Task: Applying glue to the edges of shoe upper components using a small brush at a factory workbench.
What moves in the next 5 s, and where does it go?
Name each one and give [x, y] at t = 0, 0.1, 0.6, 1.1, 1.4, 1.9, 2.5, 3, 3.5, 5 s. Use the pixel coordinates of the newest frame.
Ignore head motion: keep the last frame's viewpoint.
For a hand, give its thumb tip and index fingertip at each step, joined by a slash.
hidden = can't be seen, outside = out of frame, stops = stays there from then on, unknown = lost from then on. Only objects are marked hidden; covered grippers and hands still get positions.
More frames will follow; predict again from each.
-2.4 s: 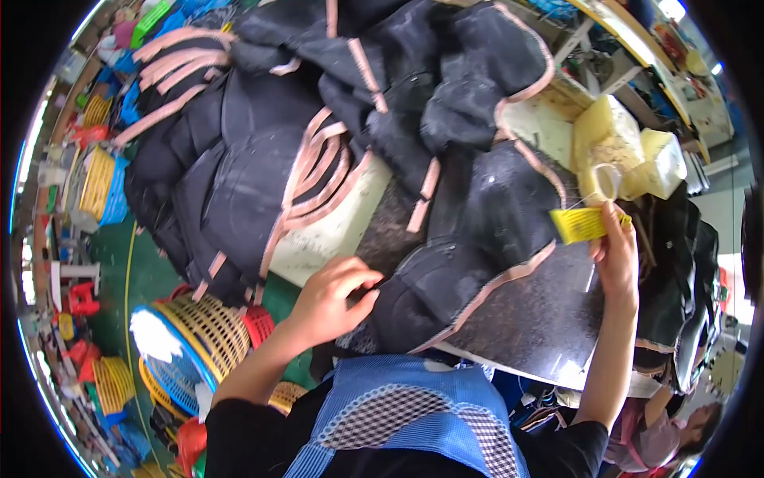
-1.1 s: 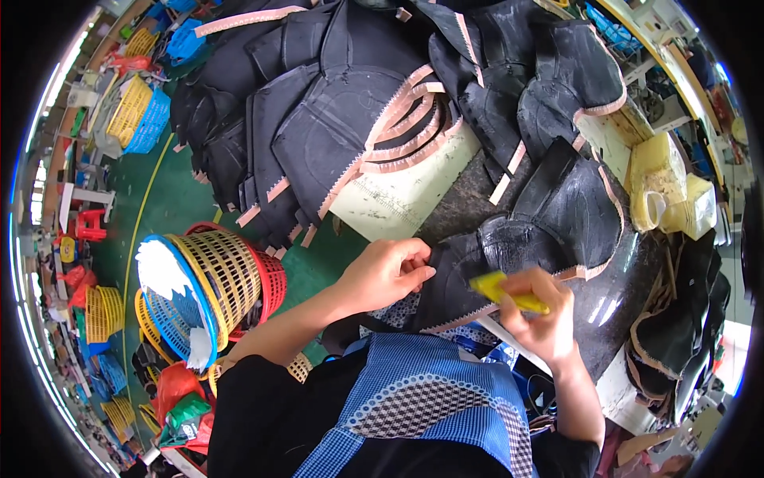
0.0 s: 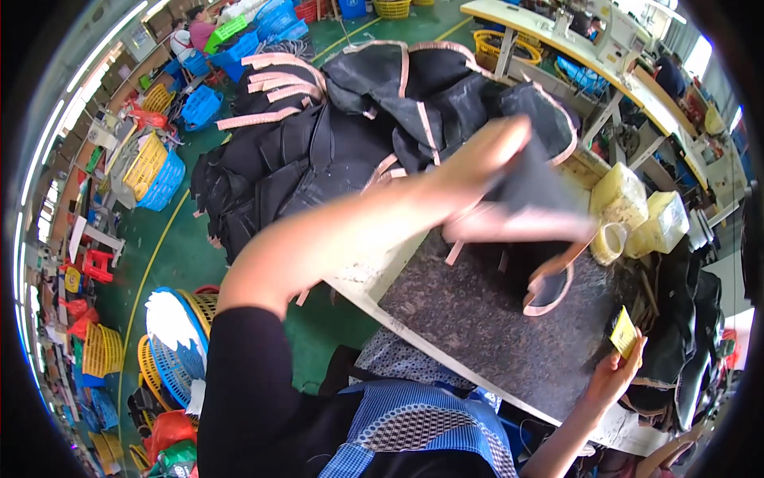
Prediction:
yellow glue brush: [624, 333] [629, 344] [625, 321] [625, 288] [627, 242] [616, 264] [557, 252] [558, 325] [570, 282] [516, 276]
black shoe upper with pink trim: [531, 215] [593, 140] [458, 103] [444, 129] stops
black shoe upper with pink trim: [334, 167] [334, 167] [334, 167] [328, 188] [350, 136] [513, 279] [505, 290] [507, 282] [511, 284] [481, 293]
left hand: [541, 159]/[527, 163] [581, 25]/[593, 48] [432, 122]/[427, 125] [317, 141]/[303, 146] [273, 83]/[274, 81] [468, 279]/[478, 225] [462, 307]/[481, 288] [461, 302]/[476, 283] [463, 306]/[481, 284] [467, 251]/[464, 245]
right hand: [644, 347]/[638, 332] [643, 359]/[642, 343] [642, 326]/[633, 317] [651, 291]/[643, 282] [635, 237]/[634, 236] [639, 258]/[625, 255] [565, 248]/[568, 255] [564, 322]/[567, 324] [574, 276]/[577, 281] [533, 262]/[527, 273]

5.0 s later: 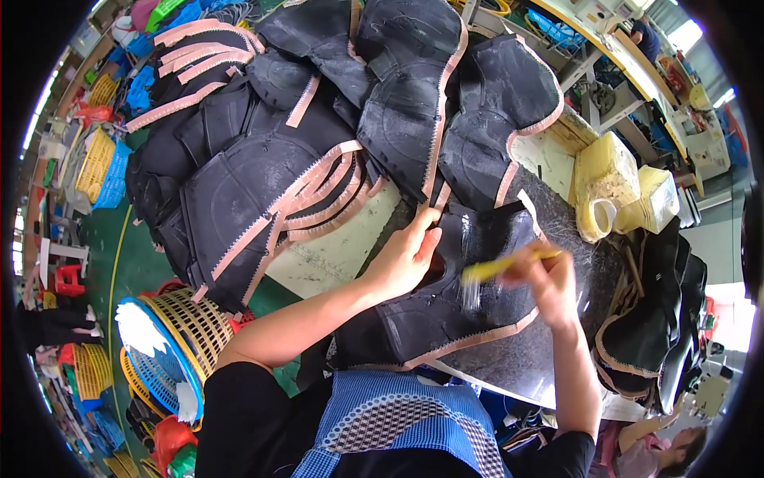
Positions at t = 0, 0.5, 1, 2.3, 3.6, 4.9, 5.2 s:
yellow glue brush: [499, 266] [502, 219] [491, 256] [477, 331] [456, 337] [606, 324] [602, 300]
black shoe upper with pink trim: [460, 293] [463, 292] [452, 295] [484, 285] [485, 288] [537, 30] [479, 96]
left hand: [439, 233]/[435, 226] [446, 234]/[449, 214] [460, 213]/[466, 202] [391, 323]/[388, 305] [391, 321]/[395, 310] outside [435, 137]/[427, 124]
right hand: [519, 252]/[510, 261] [528, 202]/[514, 212] [514, 246]/[502, 254] [496, 331]/[491, 334] [461, 353]/[469, 345] [622, 344]/[620, 325] [607, 319]/[622, 301]

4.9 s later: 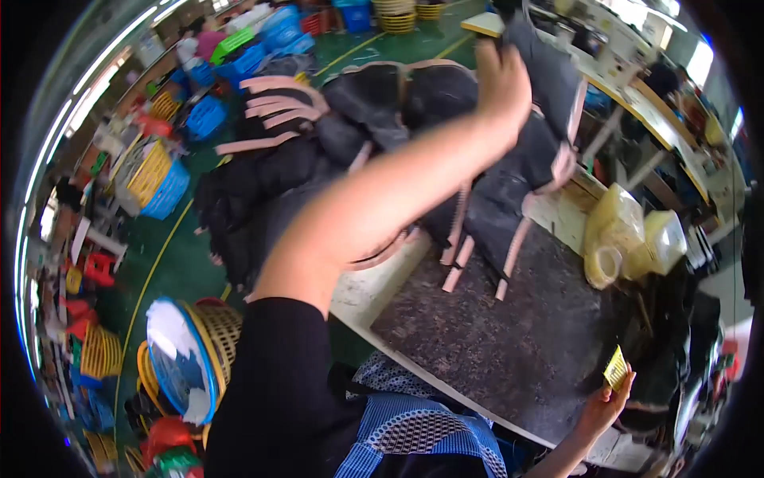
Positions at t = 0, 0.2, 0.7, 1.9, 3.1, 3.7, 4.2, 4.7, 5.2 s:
yellow glue brush: [616, 368] [613, 346] [637, 299] [648, 293] [620, 334] [551, 300] [533, 381] [561, 364] [640, 296]
black shoe upper with pink trim: [547, 102] [502, 163] [493, 170] stops
black shoe upper with pink trim: [311, 223] [311, 223] [311, 223] [334, 225] [395, 230] [486, 349] [506, 345] stops
left hand: [512, 49]/[502, 48] [464, 197]/[459, 186] [310, 193]/[301, 171] [348, 195]/[332, 178] [314, 223]/[327, 171] [470, 334]/[463, 320] [478, 343]/[477, 329] [478, 338]/[474, 326] [513, 313]/[504, 297]
right hand: [631, 386]/[630, 369] [617, 363]/[632, 345] [658, 297]/[651, 291] [663, 296]/[660, 285] [644, 335]/[631, 325] [548, 300]/[550, 309] [539, 370]/[543, 371] [568, 362]/[567, 367] [655, 291]/[645, 290]

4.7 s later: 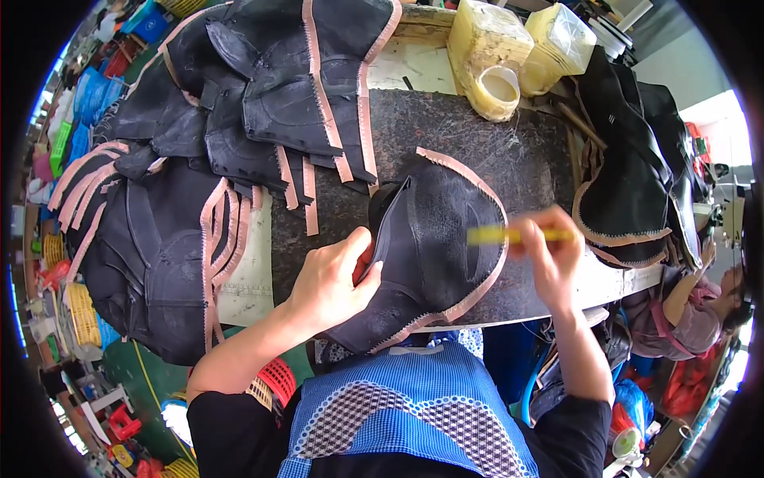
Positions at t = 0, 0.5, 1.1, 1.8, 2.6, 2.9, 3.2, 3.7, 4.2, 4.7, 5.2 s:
yellow glue brush: [504, 235] [562, 108] [410, 203] [466, 220] [462, 219] [551, 92] [521, 84] [416, 182] [406, 157] [529, 82] [424, 205]
black shoe upper with pink trim: [418, 251] [418, 253] [401, 251] [401, 243] [398, 239] [412, 214] [404, 215] [400, 234] [386, 225] [387, 192] [378, 212]
left hand: [380, 264]/[363, 257] [399, 214]/[374, 203] [346, 213]/[345, 217] [346, 203]/[349, 210] [352, 198]/[348, 208] [360, 169]/[361, 164] [364, 176]/[360, 149] [354, 166]/[357, 149] [350, 120]/[352, 106] [304, 257]/[294, 245] [312, 285]/[303, 282]
right hand: [509, 230]/[513, 233] [580, 94]/[565, 98] [434, 147]/[429, 165] [473, 228]/[477, 229] [464, 215]/[475, 212] [565, 76]/[554, 84] [550, 68]/[538, 73] [437, 129]/[421, 144] [414, 159]/[401, 161] [543, 66]/[536, 70] [451, 163]/[434, 180]

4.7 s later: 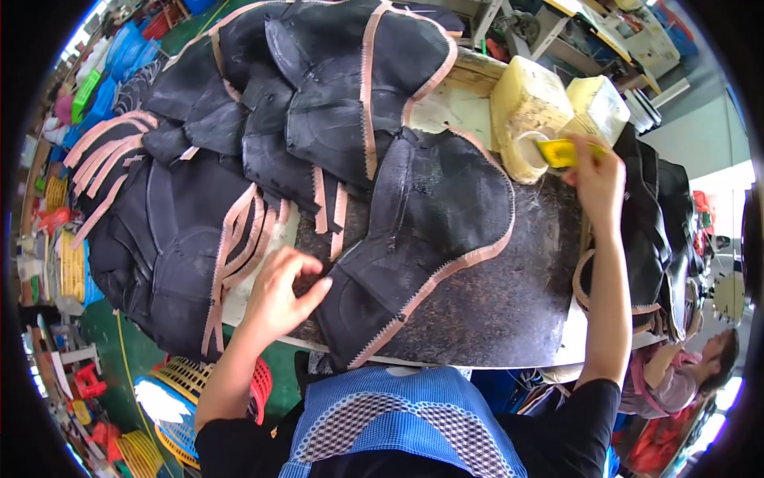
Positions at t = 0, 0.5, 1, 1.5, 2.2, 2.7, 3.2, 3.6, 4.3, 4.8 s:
yellow glue brush: [560, 152] [446, 254] [366, 282] [398, 306] [388, 306] [582, 264] [544, 265] [542, 270] stops
black shoe upper with pink trim: [412, 233] [400, 249] [400, 240] [405, 250] [408, 247] outside [185, 110] [199, 111] stops
translucent yellowish glue dispenser: [596, 111] [596, 111] [596, 111] [596, 111] [596, 111] [596, 111] [596, 111] [596, 111] [594, 92] [583, 126]
left hand: [323, 278]/[315, 265] [325, 305]/[316, 300] [328, 306]/[320, 301] [328, 307]/[322, 296] [336, 324]/[334, 318] unknown
right hand: [576, 140]/[568, 141] [479, 223]/[460, 233] [373, 278]/[382, 273] [402, 310]/[402, 301] [422, 273]/[405, 277] [600, 281]/[598, 258] [577, 259]/[557, 255] [570, 256]/[553, 255] [565, 261]/[547, 261] [575, 260]/[552, 254]

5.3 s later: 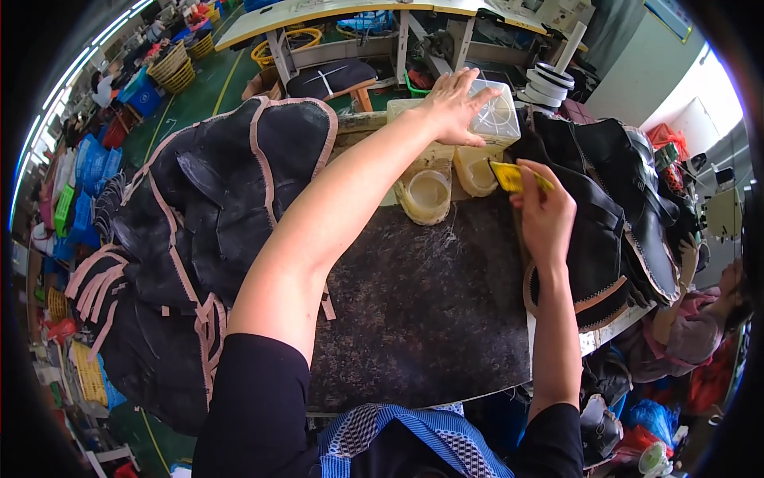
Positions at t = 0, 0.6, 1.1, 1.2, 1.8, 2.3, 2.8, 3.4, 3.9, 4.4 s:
yellow glue brush: [511, 177] [497, 177] [528, 202] [517, 196] [542, 250] [557, 264] [562, 264] [335, 307] [380, 396] [423, 359]
black shoe upper with pink trim: [161, 358] [161, 358] [161, 358] [178, 363] [183, 363] [179, 375] [316, 381] [325, 376] [323, 373] [327, 360]
translucent yellowish glue dispenser: [487, 135] [470, 133] stops
left hand: [480, 144]/[500, 91] [307, 323]/[304, 290] [159, 338]/[145, 341] [167, 317]/[148, 319] [174, 326]/[152, 320] [173, 337]/[147, 319] [309, 385]/[312, 351] [309, 394]/[315, 370] [310, 397]/[311, 370] [314, 386]/[313, 358]
right hand: [524, 172]/[519, 168] [523, 166]/[516, 172] [541, 195]/[529, 203] [540, 197]/[520, 199] [558, 239]/[541, 246] [572, 257]/[558, 254] [587, 258]/[566, 250] [332, 315]/[345, 308] [381, 386]/[389, 377] [455, 341]/[455, 335]

